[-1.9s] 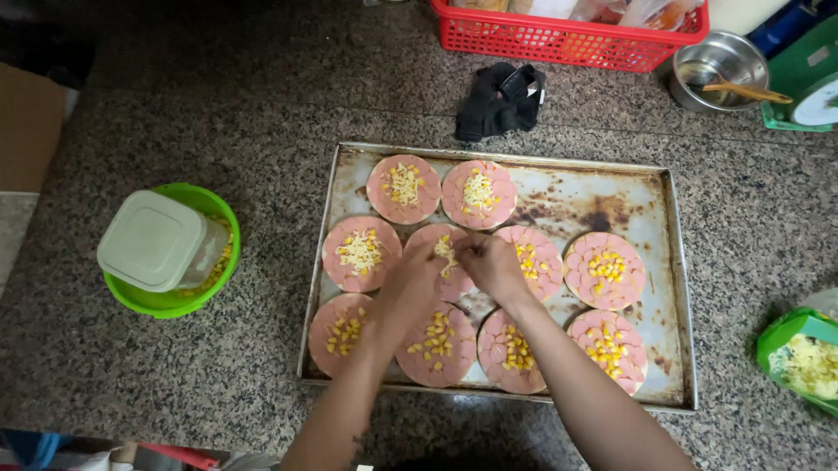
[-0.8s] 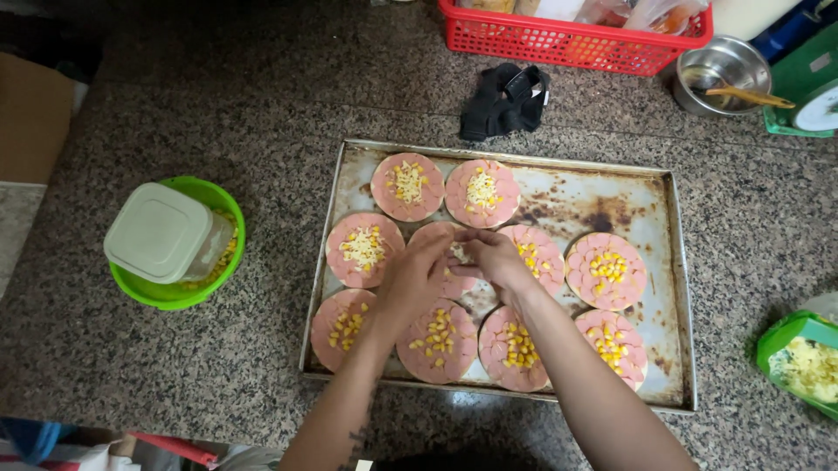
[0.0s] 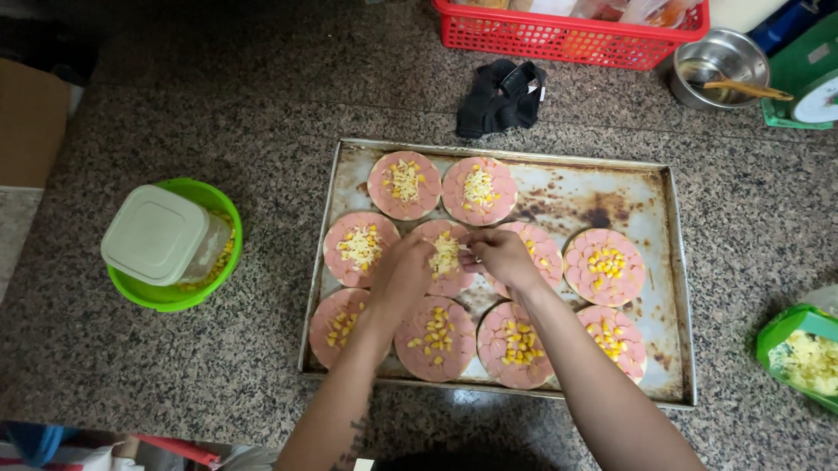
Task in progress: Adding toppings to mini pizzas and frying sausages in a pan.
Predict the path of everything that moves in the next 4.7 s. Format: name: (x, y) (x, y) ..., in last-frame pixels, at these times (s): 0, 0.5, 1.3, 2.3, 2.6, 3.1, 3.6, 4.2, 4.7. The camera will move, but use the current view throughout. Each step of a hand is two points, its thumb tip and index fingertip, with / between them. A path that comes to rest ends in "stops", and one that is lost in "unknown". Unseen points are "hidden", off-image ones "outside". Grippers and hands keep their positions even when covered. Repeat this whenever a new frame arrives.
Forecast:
green and clear cheese bag: (808, 349) (808, 349) (808, 349) (808, 349) (808, 349) outside outside stops
handful of shredded cheese: hidden hidden hidden hidden hidden hidden outside outside (719, 303)
left hand: (430, 257)/(433, 258) (415, 251)/(424, 243) (455, 260)/(463, 248) (538, 297)/(557, 250) (741, 338)/(746, 314) (780, 341)/(784, 335) outside (819, 343)/(813, 333) (712, 308)/(707, 294)
right hand: (472, 246)/(465, 242) (478, 235)/(472, 235) (560, 231)/(544, 237) (603, 249)/(575, 240) (806, 323)/(792, 315) outside outside outside (721, 288)/(689, 290)

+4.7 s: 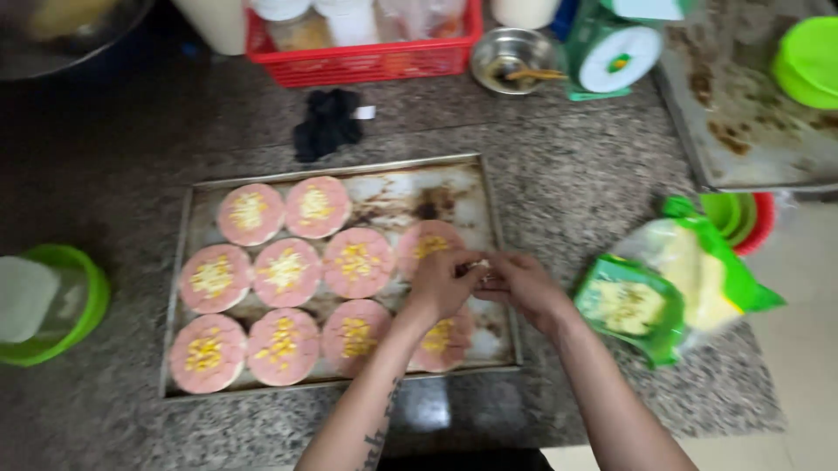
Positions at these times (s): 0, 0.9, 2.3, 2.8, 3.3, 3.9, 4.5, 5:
handful of shredded cheese: (482, 268) (354, 257) stops
left hand: (480, 274)/(482, 261) (343, 259)/(345, 255) (334, 255)/(344, 248) (337, 265)/(348, 259) (337, 251)/(353, 241) (322, 258)/(336, 245) (320, 254)/(334, 241) (315, 256)/(325, 247)
right hand: (490, 254)/(479, 262) (358, 260)/(364, 254) (366, 260)/(365, 251) (368, 262)/(368, 255) (369, 256)/(370, 252) (381, 256)/(378, 246) (380, 248)/(383, 251) (370, 248)/(368, 244)

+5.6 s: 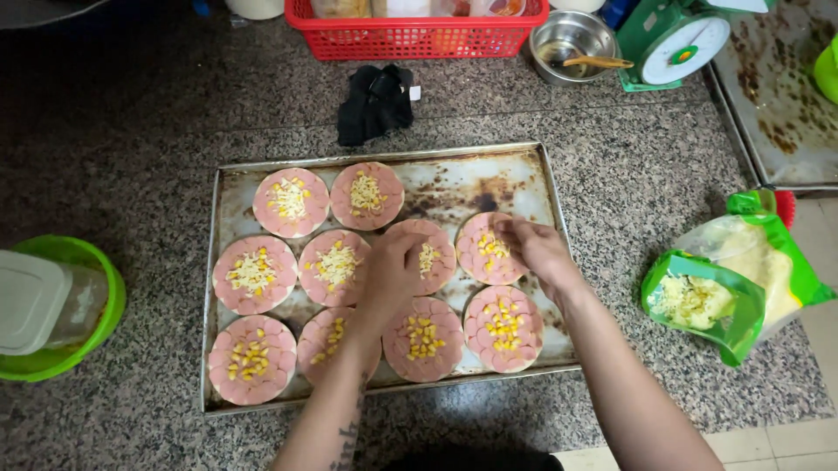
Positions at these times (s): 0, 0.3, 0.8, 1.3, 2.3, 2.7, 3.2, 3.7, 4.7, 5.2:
handful of shredded cheese: hidden hidden hidden hidden hidden hidden hidden (723, 283) (508, 242) (509, 238)
left hand: (420, 249)/(429, 242) (423, 253)/(433, 243) (489, 270)/(489, 269) (505, 275)/(497, 282) (503, 252)/(502, 253) (687, 289)/(695, 283) (666, 289)/(662, 281) (741, 291)/(726, 275) (507, 242)/(516, 235) (507, 238)/(504, 232)
right hand: (513, 214)/(498, 223) (541, 209)/(516, 216) (575, 227)/(539, 226) (582, 239)/(562, 242) (711, 259)/(686, 257) (732, 289)/(710, 280) (727, 292)/(709, 280) (720, 271)/(695, 274) (508, 245)/(505, 237) (503, 240)/(502, 233)

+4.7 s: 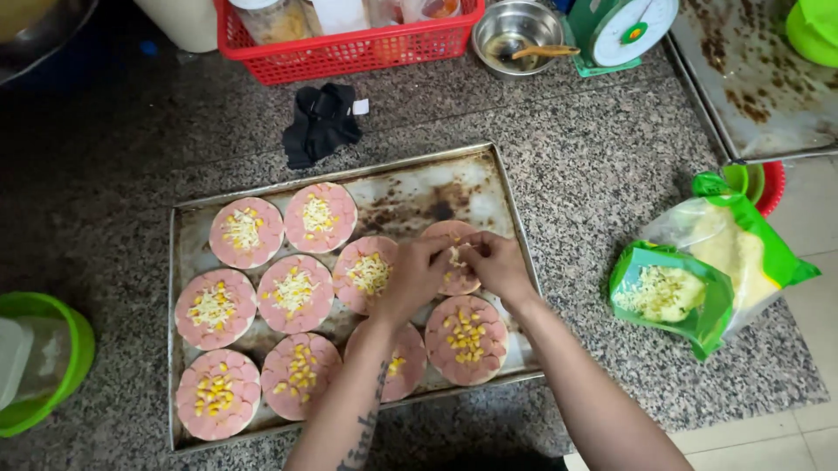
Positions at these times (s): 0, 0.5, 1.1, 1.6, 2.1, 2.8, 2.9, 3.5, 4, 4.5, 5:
left hand: (450, 257)/(460, 248) (456, 250)/(454, 244) (445, 247)/(450, 242) (444, 244)/(454, 235) (438, 268)/(457, 253) (449, 259)/(456, 257) (448, 265)/(460, 258) (441, 264)/(443, 260) (425, 254)/(430, 249) (458, 255)/(455, 250) (434, 252)/(438, 251)
right hand: (465, 254)/(465, 246) (459, 250)/(459, 242) (471, 253)/(466, 243) (465, 257)/(464, 245) (464, 249)/(460, 242) (467, 241)/(465, 241) (467, 252)/(463, 242) (474, 249)/(472, 236) (486, 235)/(484, 225) (460, 243)/(460, 239) (465, 250)/(461, 238)

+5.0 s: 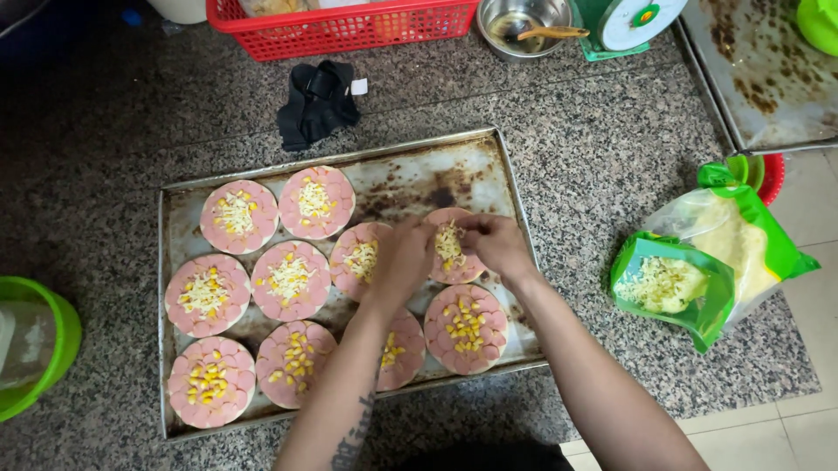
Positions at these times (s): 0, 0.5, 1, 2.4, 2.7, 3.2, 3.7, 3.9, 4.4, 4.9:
green and clear cheese bag: (704, 256) (704, 256) (704, 256) (704, 256) (704, 256) (704, 256) (711, 253) (711, 249) (668, 248) (697, 241)
left hand: (433, 239)/(436, 239) (433, 246)/(439, 241) (424, 253)/(432, 239) (443, 329)/(461, 303) (470, 362)/(479, 319) (473, 363)/(480, 323) (612, 340)/(617, 324) (686, 297)/(669, 288) (645, 289)/(637, 286) (660, 276)/(647, 280)
right hand: (463, 238)/(459, 226) (465, 226)/(461, 224) (468, 227)/(469, 226) (514, 292)/(476, 293) (536, 302)/(495, 310) (533, 315)/(489, 322) (679, 295)/(668, 282) (712, 301)/(699, 285) outside/(809, 181) (689, 285)/(673, 263)

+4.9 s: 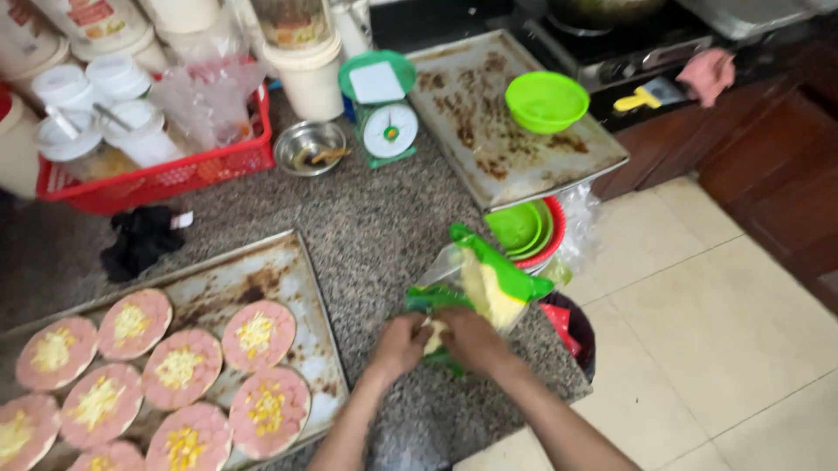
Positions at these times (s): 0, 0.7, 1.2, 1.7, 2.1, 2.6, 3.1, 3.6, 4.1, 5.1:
green and clear cheese bag: (474, 294) (471, 296) (466, 296) (470, 295) (466, 295) (469, 295) (467, 296) (467, 293) (467, 296) (420, 320)
handful of shredded cheese: hidden (434, 331) (432, 334) (428, 339) (429, 338) (437, 337) (435, 341) (433, 341) (432, 338) (273, 408)
left hand: (428, 333)/(425, 339) (424, 336)/(431, 323) (414, 350)/(417, 325) (411, 350)/(417, 346) (421, 345)/(428, 338) (417, 344)/(424, 339) (420, 332)/(432, 328) (416, 351)/(417, 343) (417, 332)/(427, 326) (267, 413)/(271, 402)
right hand: (443, 335)/(435, 319) (442, 330)/(436, 320) (457, 341)/(450, 333) (443, 343)/(437, 337) (445, 344)/(442, 335) (443, 335)/(445, 333) (448, 350)/(442, 339) (450, 348)/(445, 338) (440, 345)/(440, 332) (291, 399)/(301, 392)

